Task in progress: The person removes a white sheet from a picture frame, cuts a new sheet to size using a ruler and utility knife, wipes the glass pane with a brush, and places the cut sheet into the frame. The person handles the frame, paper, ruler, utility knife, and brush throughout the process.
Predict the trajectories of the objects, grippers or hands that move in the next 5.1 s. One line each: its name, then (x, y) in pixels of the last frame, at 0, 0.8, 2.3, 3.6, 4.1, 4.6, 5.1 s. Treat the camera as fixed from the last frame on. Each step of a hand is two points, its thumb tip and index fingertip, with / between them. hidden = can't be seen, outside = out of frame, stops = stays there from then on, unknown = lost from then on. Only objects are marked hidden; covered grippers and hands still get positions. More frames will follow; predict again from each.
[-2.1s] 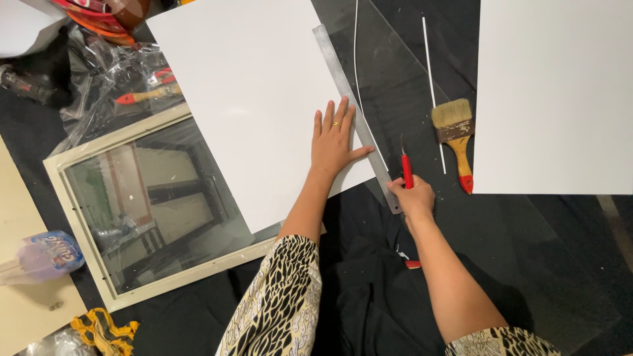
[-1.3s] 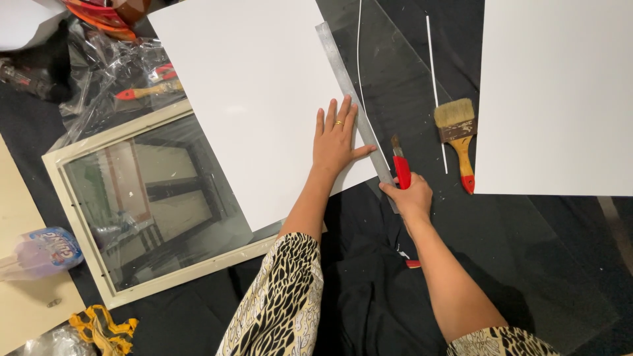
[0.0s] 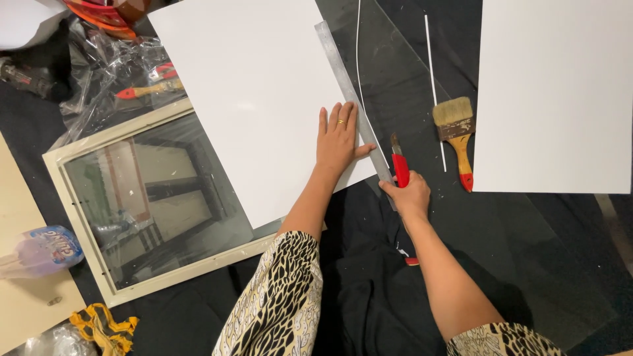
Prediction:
red utility knife: (400, 166) (414, 154) (378, 139) (399, 183) (412, 204) (432, 132) (446, 181)
long curved white paper strip: (359, 82) (359, 82) (359, 82) (359, 82) (359, 82) (360, 70) (374, 68)
left hand: (377, 148)/(356, 107) (379, 169)/(360, 117) (373, 167)/(359, 118) (379, 168)/(361, 118) (379, 170)/(361, 118) (377, 170)/(362, 121) (361, 171)/(336, 133)
right hand: (382, 184)/(397, 181) (395, 164)/(410, 161) (377, 150)/(386, 146) (396, 192)/(405, 188) (412, 210)/(421, 207) (420, 151)/(433, 136) (387, 176)/(403, 170)

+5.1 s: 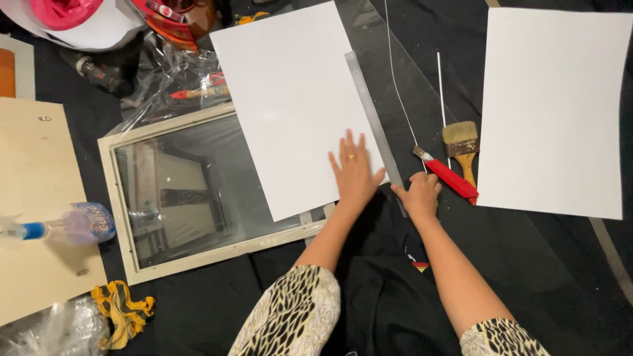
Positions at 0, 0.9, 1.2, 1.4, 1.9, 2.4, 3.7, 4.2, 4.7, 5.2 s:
white paper sheet: (301, 109) (310, 109) (313, 104) (386, 101) (401, 82) (391, 142) (24, 214) outside (45, 158) (166, 94)
steel ruler: (379, 133) (452, 114) stops
wide paintbrush with red-tipped handle: (463, 154) (463, 154) (463, 154) (463, 154) (463, 154) (463, 154) (463, 154) (463, 154) (463, 154) (476, 150)
left hand: (378, 172)/(359, 134) (270, 173)/(260, 173) (285, 151)/(290, 152) (283, 160)/(299, 164) (285, 184)/(316, 184) (254, 133)/(263, 135) (47, 296)/(44, 260) (29, 227)/(30, 199) (57, 213)/(58, 180) (204, 156)/(223, 144)
right hand: (398, 183)/(413, 178) (413, 171)/(415, 177) (354, 167)/(357, 168) (409, 129)/(422, 115) (447, 129)/(458, 128) (470, 188)/(476, 164) (279, 185)/(281, 178) (256, 135)/(260, 133) (391, 130)/(387, 125) (473, 154)/(483, 158)

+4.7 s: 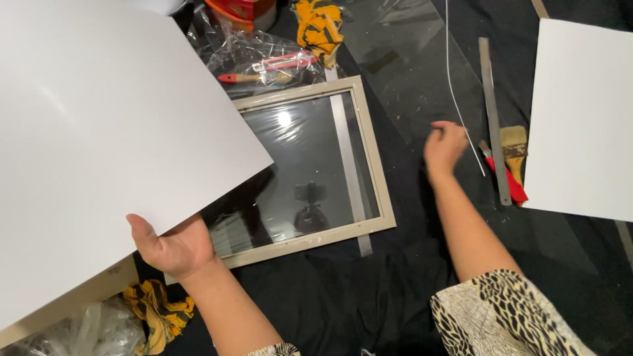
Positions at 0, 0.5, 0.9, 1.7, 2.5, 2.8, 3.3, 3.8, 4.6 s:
white paper sheet: (104, 148) (240, 83) (378, 68) (443, 108) stops
wide paintbrush with red-tipped handle: (514, 158) (516, 158) (600, 126) (460, 108) (264, 235) (272, 235) (176, 275) (173, 259) (209, 148)
left hand: (132, 214)/(126, 176) (304, 155)/(324, 144) (416, 130)/(432, 125) (394, 146)/(362, 146) (151, 236)/(166, 228) (141, 256)/(159, 253) (60, 335)/(71, 299) (56, 351)/(72, 322) (136, 239)/(147, 225)
right hand: (438, 135)/(435, 129) (510, 162)/(517, 166) (587, 132)/(588, 140) (474, 123)/(477, 107) (274, 223)/(280, 223) (272, 236)/(286, 235) (192, 267)/(195, 257) (197, 269)/(192, 256) (219, 167)/(219, 155)

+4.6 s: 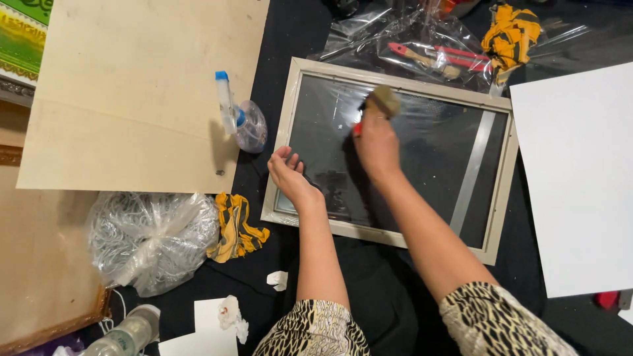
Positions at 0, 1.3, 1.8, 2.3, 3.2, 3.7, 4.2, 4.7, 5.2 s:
wide paintbrush with red-tipped handle: (376, 109) (316, 148) (291, 220) (332, 203) (500, 245) (498, 192) (437, 113) (462, 119) (310, 97)
left hand: (272, 158)/(284, 150) (188, 216)/(199, 203) (177, 232)/(189, 222) (257, 236)/(273, 230) (301, 188)/(315, 187) (308, 175)/(320, 176) (311, 172)/(324, 172) (310, 174)/(322, 173) (298, 179)/(306, 174)
right hand: (360, 129)/(368, 119) (316, 168)/(316, 153) (300, 222)/(296, 208) (343, 198)/(341, 194) (519, 240)/(516, 240) (504, 171)/(510, 188) (413, 124)/(425, 120) (442, 128)/(454, 123) (306, 116)/(307, 99)

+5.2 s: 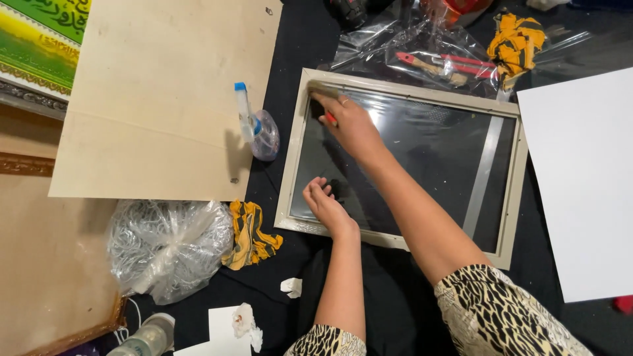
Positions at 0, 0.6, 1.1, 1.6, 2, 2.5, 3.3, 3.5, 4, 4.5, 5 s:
wide paintbrush with red-tipped handle: (322, 105) (330, 140) (306, 233) (468, 219) (299, 207) (381, 175) (449, 135) (483, 142) (433, 128) (314, 174) (328, 224)
left hand: (312, 184)/(319, 180) (246, 220)/(255, 210) (231, 261)/(246, 250) (274, 254)/(289, 250) (273, 253)/(283, 245) (295, 223)/(305, 218) (313, 209)/(324, 206) (316, 208)/(328, 205) (318, 203)/(330, 201) (308, 214)/(319, 209) (286, 269)/(298, 262)
right hand: (319, 123)/(320, 107) (325, 171)/(325, 152) (323, 242)/(318, 227) (461, 221)/(472, 228) (312, 206)/(314, 209) (372, 195)/(378, 186) (436, 156)/(444, 146) (461, 150)/(475, 147) (408, 145)/(419, 138) (318, 197)/(320, 185) (347, 234)/(346, 222)

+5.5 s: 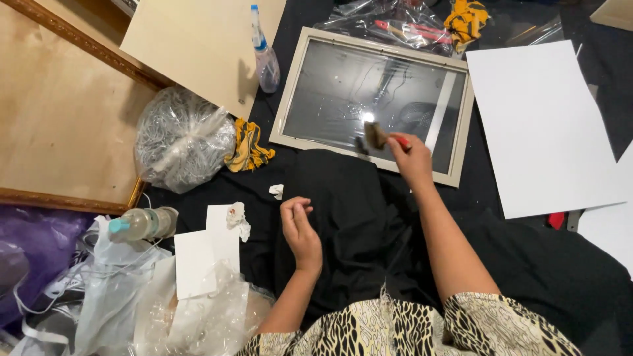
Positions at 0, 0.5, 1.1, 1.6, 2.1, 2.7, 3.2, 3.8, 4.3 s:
white paper sheet: (544, 129) (544, 129) (544, 129) (544, 129) (544, 129) (544, 129) (534, 125) (568, 106) (441, 42)
wide paintbrush with red-tipped handle: (384, 137) (405, 135) (339, 99) (265, 112) (226, 105) stops
left hand: (293, 203)/(304, 202) (271, 121)/(285, 118) (242, 114)/(250, 112) (222, 117)/(228, 113) (244, 101)/(248, 100) (456, 124)/(457, 124) (506, 116)/(475, 118) (584, 44)/(541, 59) (422, 71)/(410, 62)
right hand: (390, 140)/(394, 134) (407, 140)/(411, 134) (326, 111)/(329, 97) (250, 112)/(256, 108) (327, 117)/(328, 114) (532, 146)/(535, 145) (533, 140)/(533, 138) (467, 149)/(463, 151) (548, 116)/(526, 102)

